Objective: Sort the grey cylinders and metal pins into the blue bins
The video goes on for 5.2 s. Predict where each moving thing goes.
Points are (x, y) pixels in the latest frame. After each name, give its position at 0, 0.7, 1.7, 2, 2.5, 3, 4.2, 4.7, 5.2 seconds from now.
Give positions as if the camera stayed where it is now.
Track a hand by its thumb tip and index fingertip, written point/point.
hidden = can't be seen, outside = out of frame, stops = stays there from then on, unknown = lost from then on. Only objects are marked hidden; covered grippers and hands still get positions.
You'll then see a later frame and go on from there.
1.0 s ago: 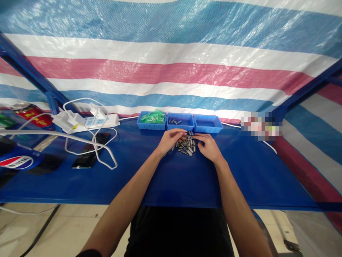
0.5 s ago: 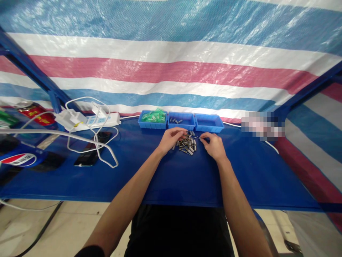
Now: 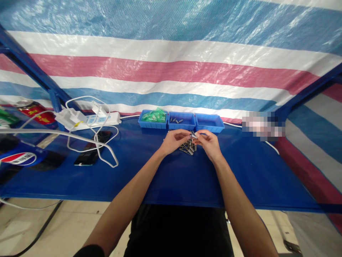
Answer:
thin metal pin: (194, 136) (198, 133) (198, 139) (199, 138) (198, 138) (193, 138) (202, 140) (202, 138) (208, 123)
left hand: (192, 138)/(192, 135) (190, 136)/(189, 133) (188, 134)/(189, 132) (188, 134)/(189, 133) (187, 134)/(188, 134) (191, 138)/(192, 136) (182, 139)/(186, 138) (184, 138)/(187, 138) (184, 135)/(188, 135)
right hand: (196, 135)/(197, 134) (200, 130)/(198, 134) (202, 140)/(201, 141) (202, 141)/(202, 142) (202, 139)/(201, 140) (195, 139)/(196, 137) (210, 133)/(211, 132) (204, 143)/(203, 139) (208, 127)/(207, 125)

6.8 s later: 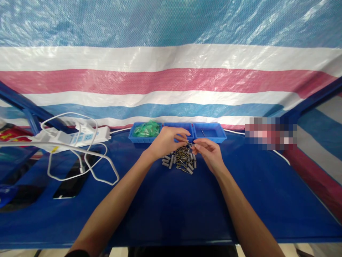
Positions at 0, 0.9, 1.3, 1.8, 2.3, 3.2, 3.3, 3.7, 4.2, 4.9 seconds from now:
thin metal pin: (191, 143) (206, 131) hidden hidden hidden hidden hidden hidden hidden hidden
thin metal pin: hidden hidden hidden hidden hidden (188, 137) (189, 140) (190, 144) (199, 134) (210, 130)
left hand: (186, 144)/(190, 137) (176, 152)/(183, 149) (178, 151)/(183, 151) (180, 148)/(186, 148) (178, 146)/(182, 145) (186, 139)/(185, 132) (187, 141)/(186, 132) (187, 148)/(190, 137) (174, 147)/(178, 146) (174, 145)/(178, 144)
right hand: (195, 146)/(194, 142) (206, 138)/(208, 132) (207, 138)/(207, 135) (206, 138)/(206, 137) (206, 138)/(206, 137) (196, 144)/(194, 139) (194, 145)/(192, 139) (192, 145)/(192, 143) (201, 140)/(200, 136) (204, 139)/(204, 134)

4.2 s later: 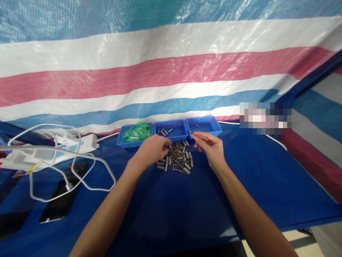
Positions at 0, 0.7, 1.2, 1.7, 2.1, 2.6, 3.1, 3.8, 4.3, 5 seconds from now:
thin metal pin: (191, 132) (203, 126) (203, 126) (203, 126) (203, 126) (203, 126) hidden hidden hidden hidden
thin metal pin: hidden hidden hidden (178, 144) (181, 142) (183, 146) (201, 127) hidden hidden hidden
left hand: (167, 149)/(172, 146) (167, 146)/(171, 144) (168, 146)/(172, 146) (177, 145)/(177, 146) (180, 139)/(175, 149) (182, 147)/(182, 148) (173, 150)/(175, 149) (169, 149)/(173, 148) (177, 144)/(183, 144) (176, 144)/(183, 136)
right hand: (194, 138)/(194, 133) (198, 136)/(198, 131) (197, 137)/(197, 132) (193, 139)/(192, 137) (188, 143)/(184, 141) (187, 146)/(186, 143) (201, 134)/(198, 130) (195, 136)/(193, 134) (191, 139)/(188, 140) (190, 140)/(187, 142)

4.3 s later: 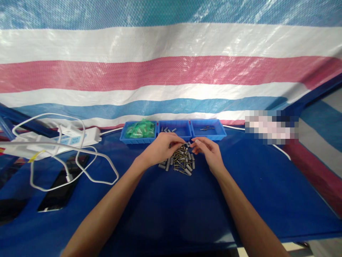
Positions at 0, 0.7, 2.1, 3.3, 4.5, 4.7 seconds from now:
thin metal pin: (186, 143) (187, 143) (205, 128) hidden hidden hidden
thin metal pin: hidden hidden hidden (186, 142) (204, 130) (205, 128)
left hand: (181, 145)/(187, 145) (181, 145)/(188, 137) (174, 152)/(176, 154) (182, 142)/(184, 143) (176, 151)/(182, 151) (175, 151)/(182, 151)
right hand: (195, 141)/(192, 141) (195, 141)/(191, 143) (205, 137)/(202, 137) (193, 143)/(190, 142) (205, 136)/(207, 132) (205, 136)/(205, 134)

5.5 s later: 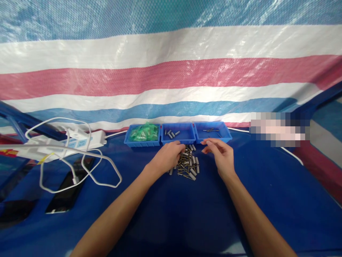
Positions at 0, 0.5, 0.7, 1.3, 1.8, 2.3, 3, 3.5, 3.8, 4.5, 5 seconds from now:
thin metal pin: hidden (190, 149) (192, 152) (195, 149) (195, 150) (209, 131) hidden hidden hidden hidden hidden
thin metal pin: hidden hidden hidden hidden hidden hidden hidden hidden (177, 151) (181, 151) (183, 147)
left hand: (177, 153)/(183, 154) (184, 149)/(193, 149) (190, 153)/(195, 154) (194, 152)/(193, 151) (191, 154)/(192, 146) (179, 155)/(184, 151) (178, 153)/(181, 155) (177, 155)/(181, 156) (175, 152)/(179, 151) (176, 154)/(182, 151) (181, 151)/(186, 144)
right hand: (208, 141)/(205, 141) (207, 141)/(204, 141) (202, 144)/(199, 144) (197, 151)/(196, 148) (198, 150)/(197, 149) (213, 139)/(212, 133) (204, 143)/(201, 140) (203, 144)/(200, 142) (201, 145)/(198, 143) stops

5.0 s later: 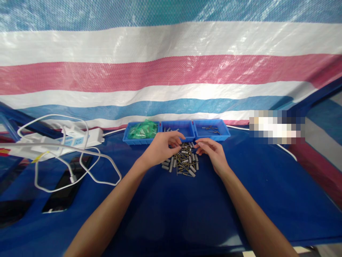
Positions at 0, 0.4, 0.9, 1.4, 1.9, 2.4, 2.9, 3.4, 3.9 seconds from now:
thin metal pin: (182, 144) (188, 143) (190, 145) (207, 129) hidden hidden hidden hidden hidden
thin metal pin: hidden hidden hidden hidden (181, 154) (186, 145) (189, 147) (189, 147) (192, 146)
left hand: (180, 148)/(185, 141) (182, 145)/(188, 136) (185, 146)/(190, 142) (180, 164)/(184, 162) (179, 158)/(183, 161) (184, 147)/(186, 147) (188, 146)/(184, 149) (188, 149)/(184, 150) (184, 151)/(184, 149)
right hand: (198, 143)/(195, 142) (196, 146)/(194, 143) (193, 149)/(191, 145) (211, 137)/(210, 130) (208, 138)/(206, 134) (198, 145)/(195, 143) (194, 149)/(191, 147) (196, 148)/(192, 146) (196, 146)/(194, 146)

